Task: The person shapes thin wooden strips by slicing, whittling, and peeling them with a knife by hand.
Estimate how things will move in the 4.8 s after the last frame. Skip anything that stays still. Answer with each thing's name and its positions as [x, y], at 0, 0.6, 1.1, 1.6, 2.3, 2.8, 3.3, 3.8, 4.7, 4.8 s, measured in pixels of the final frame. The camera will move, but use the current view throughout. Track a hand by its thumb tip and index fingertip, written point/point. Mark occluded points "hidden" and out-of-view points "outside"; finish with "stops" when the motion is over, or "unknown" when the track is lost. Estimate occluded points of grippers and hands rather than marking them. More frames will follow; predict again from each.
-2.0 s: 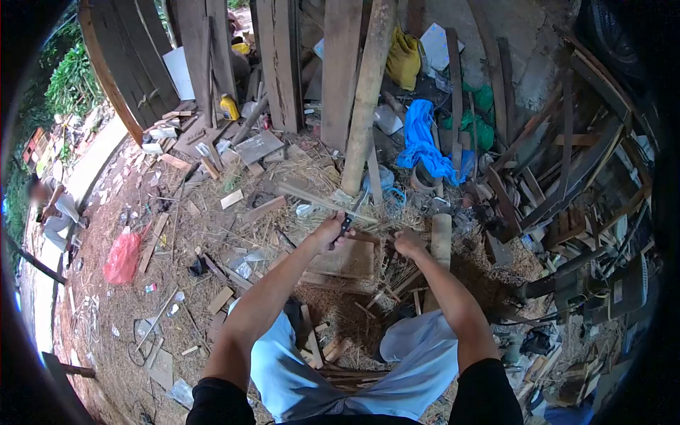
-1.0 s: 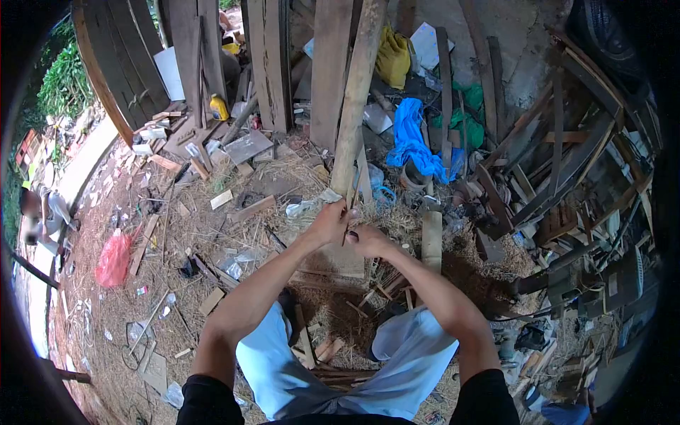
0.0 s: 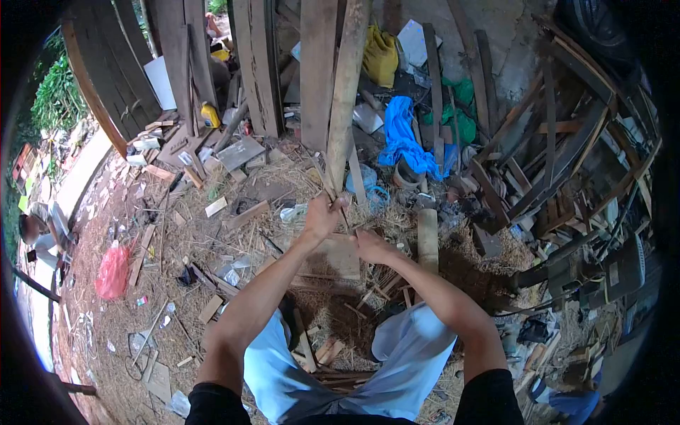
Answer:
black-handled knife: [352, 233] [340, 234] [345, 238] [337, 205] [335, 217] [338, 223] [338, 223] [310, 217] [354, 214] [350, 210]
thin bamboo strip: [333, 194] [328, 195] [312, 171] [300, 189] [282, 199] [288, 202] [279, 212] [289, 227] [331, 229] [330, 230]
split bamboo strip: hidden hidden hidden [311, 188] [296, 200] [307, 211] [323, 228] hidden hidden hidden
left hand: [343, 198]/[335, 203] [335, 200]/[327, 203] [329, 179]/[324, 179] [315, 189]/[315, 189] [279, 182]/[284, 187] [287, 190]/[292, 189] [273, 198]/[273, 195] [282, 203]/[285, 204] [332, 228]/[329, 219] [334, 227]/[330, 219]
right hand: [355, 237]/[358, 233] [353, 245]/[355, 235] [356, 253]/[358, 241] [334, 230]/[344, 228] [333, 243]/[338, 242] [334, 245]/[341, 249] [336, 241]/[342, 242] [305, 228]/[311, 231] [346, 220]/[345, 213] [351, 223]/[348, 217]

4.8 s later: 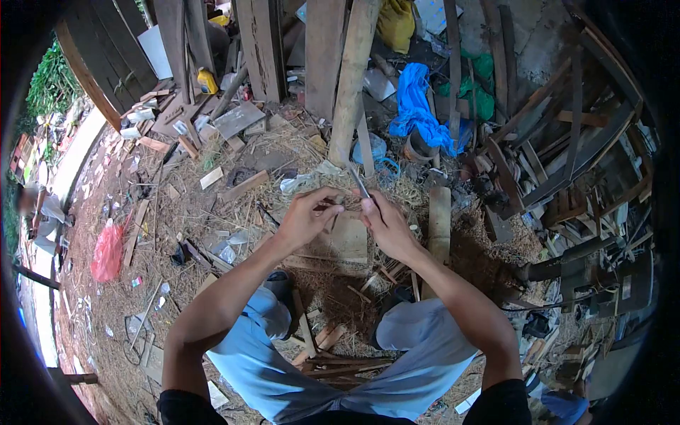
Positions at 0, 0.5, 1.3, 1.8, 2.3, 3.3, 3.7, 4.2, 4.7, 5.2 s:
black-handled knife: [362, 188] [346, 201] [341, 201] [336, 196] [339, 198] [346, 202] [345, 210] [340, 216] [336, 212] [341, 216]
left hand: [342, 209]/[337, 198] [341, 214]/[336, 205] [340, 212]/[333, 207] [318, 215]/[315, 211] [388, 165]/[390, 128] [353, 160]/[353, 145] [336, 174]/[331, 162] [329, 181]/[331, 165] [331, 183]/[328, 175] [336, 189]/[332, 177]
right hand: [363, 205]/[359, 197] [358, 213]/[350, 198] [357, 222]/[354, 214] [352, 222]/[359, 218] [351, 220]/[356, 215] [365, 225]/[367, 214] [364, 228]/[362, 209] [358, 234]/[355, 218] [352, 228]/[350, 209] [355, 230]/[352, 217]

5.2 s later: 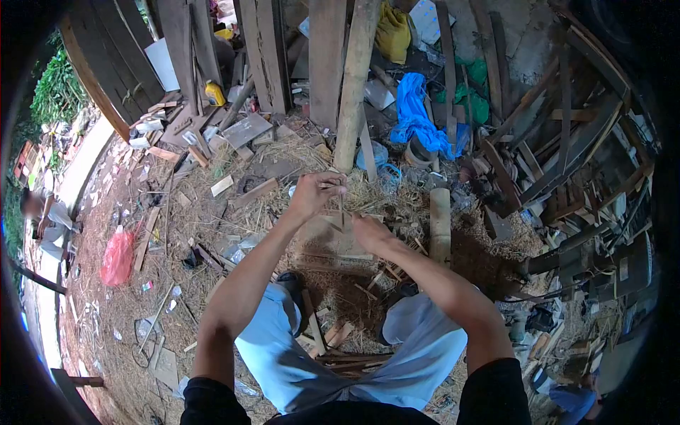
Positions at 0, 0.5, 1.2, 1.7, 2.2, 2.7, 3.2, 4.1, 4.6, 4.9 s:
black-handled knife: [347, 215] [350, 218] [352, 241] [333, 209] [333, 212] [354, 211] [358, 185] [430, 152] [400, 169] [369, 174]
thin bamboo strip: [341, 205] [347, 205] [342, 201] [315, 208] [318, 201] [339, 211] [335, 177] [383, 184] [382, 167] [370, 169]
narrow split bamboo strip: hidden hidden hidden [303, 214] [297, 230] [334, 209] [365, 212] stops
left hand: [343, 188]/[340, 178] [354, 191]/[349, 184] [353, 185]/[351, 179] [286, 168]/[283, 171] [316, 212]/[313, 210] [317, 222]/[322, 206] [334, 184]/[329, 181] [362, 207]/[363, 202] [365, 193]/[369, 186] [357, 189]/[364, 185]
right hand: [361, 226]/[358, 215] [363, 232]/[362, 226] [364, 256]/[366, 253] [330, 228]/[337, 229] [332, 222]/[338, 220] [358, 214]/[358, 210] [351, 200]/[357, 196] [409, 163]/[409, 175] [392, 170]/[395, 172] [381, 183]/[383, 175]

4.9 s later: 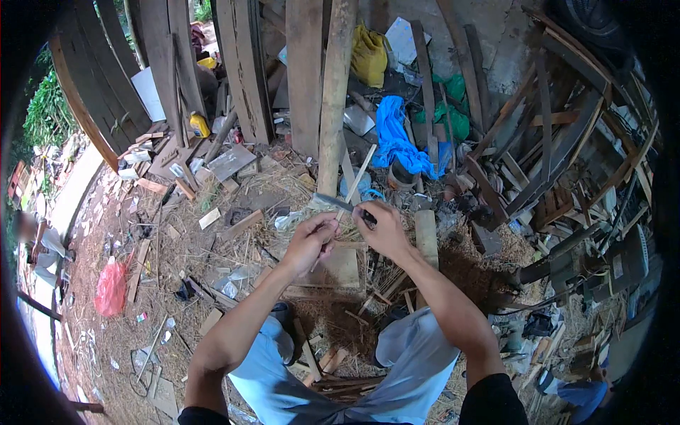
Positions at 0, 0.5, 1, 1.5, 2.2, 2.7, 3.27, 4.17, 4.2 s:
black-handled knife: [346, 207] [387, 181] [373, 185] [371, 202] [352, 222] [426, 207] [363, 210] [373, 194] [363, 200]
thin bamboo strip: [346, 202] [355, 220] [350, 204] [352, 209] [364, 211] [359, 215] [316, 210] [351, 228] [350, 228]
left hand: [334, 223]/[342, 218] [340, 231]/[351, 229] [339, 226]/[348, 222] [343, 227]/[353, 228] [355, 233]/[361, 237] [349, 239]/[354, 245] [333, 224]/[335, 227] [348, 242]/[350, 243] [349, 240]/[351, 244]
right hand: [359, 215]/[361, 207] [370, 198]/[368, 198] [370, 201]/[365, 201] [373, 209]/[374, 208] [374, 218]/[379, 221] [427, 206]/[436, 212] [356, 232]/[357, 227] [388, 204]/[382, 195] [388, 208]/[382, 202]

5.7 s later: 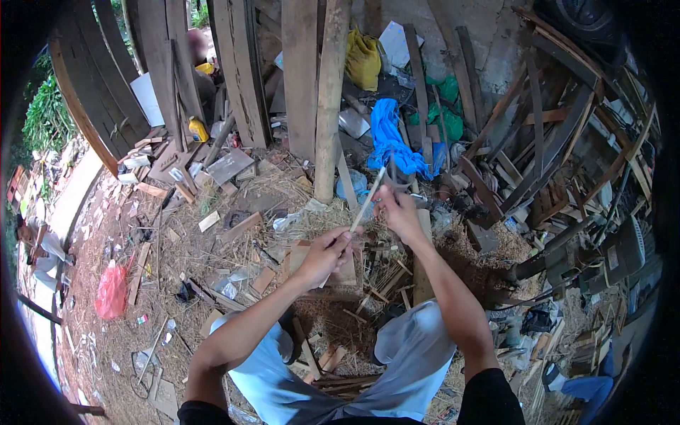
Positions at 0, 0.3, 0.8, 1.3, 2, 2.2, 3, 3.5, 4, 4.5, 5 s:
black-handled knife: [393, 177] [338, 228] [340, 225] [375, 209] [374, 197] [430, 198] [373, 213] [362, 203] [335, 230] [339, 232] [402, 190]
thin bamboo strip: [357, 220] [350, 219] [352, 215] [355, 224] [354, 225] [356, 234] [316, 208] [333, 243] [354, 214] [357, 218] [357, 233]
left hand: [351, 235]/[363, 235] [343, 235]/[346, 240] [350, 232]/[351, 244] [351, 237]/[351, 228] [349, 243]/[351, 239] [349, 252]/[351, 244] [300, 202]/[301, 203] [340, 241]/[347, 237] [346, 238]/[352, 220] [351, 243]/[356, 228] [349, 252]/[355, 238]
right hand: [380, 189]/[376, 203] [361, 230]/[362, 227] [366, 222]/[369, 223] [390, 214]/[393, 217] [389, 206]/[391, 208] [434, 202]/[437, 207] [368, 220]/[366, 213] [379, 209]/[371, 201] [359, 230]/[362, 231] [365, 227]/[368, 229] [412, 194]/[414, 198]

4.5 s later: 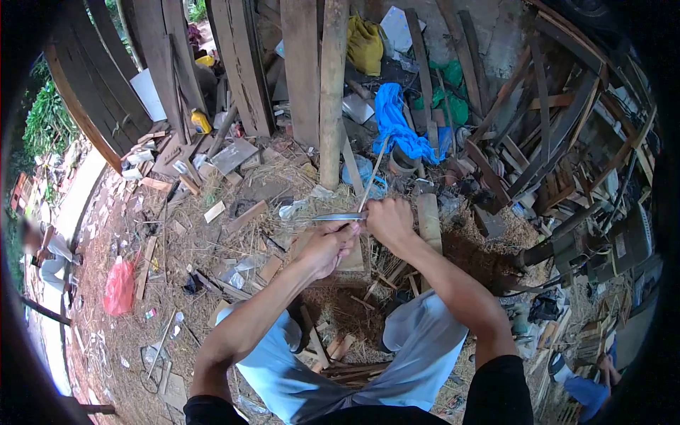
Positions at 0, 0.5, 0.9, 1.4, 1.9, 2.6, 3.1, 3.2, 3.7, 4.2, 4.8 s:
black-handled knife: [345, 217] [409, 173] [406, 179] [366, 202] [372, 189] [364, 197] [421, 172] [421, 174] [405, 158] [441, 155] [357, 207]
thin bamboo strip: [363, 202] [364, 217] [329, 195] [295, 198] [344, 211] [347, 245] [365, 251] [359, 245] [352, 210] [370, 195] [348, 209]
left hand: [357, 227]/[362, 212] [355, 236]/[362, 222] [329, 203]/[333, 199] [326, 211]/[327, 216] [337, 220]/[345, 223] [355, 223]/[360, 208] [369, 239]/[378, 220] [372, 238]/[382, 218] [346, 220]/[352, 211] [337, 223]/[339, 219] [346, 217]/[352, 206]
right hand: [372, 211]/[375, 213] [418, 178]/[421, 181] [407, 195]/[415, 201] [351, 213]/[352, 212] [365, 197]/[361, 191] [377, 199]/[380, 200] [416, 181]/[420, 184] [423, 178]/[428, 183] [375, 179]/[371, 186] [416, 158]/[406, 166] [355, 210]/[370, 212]

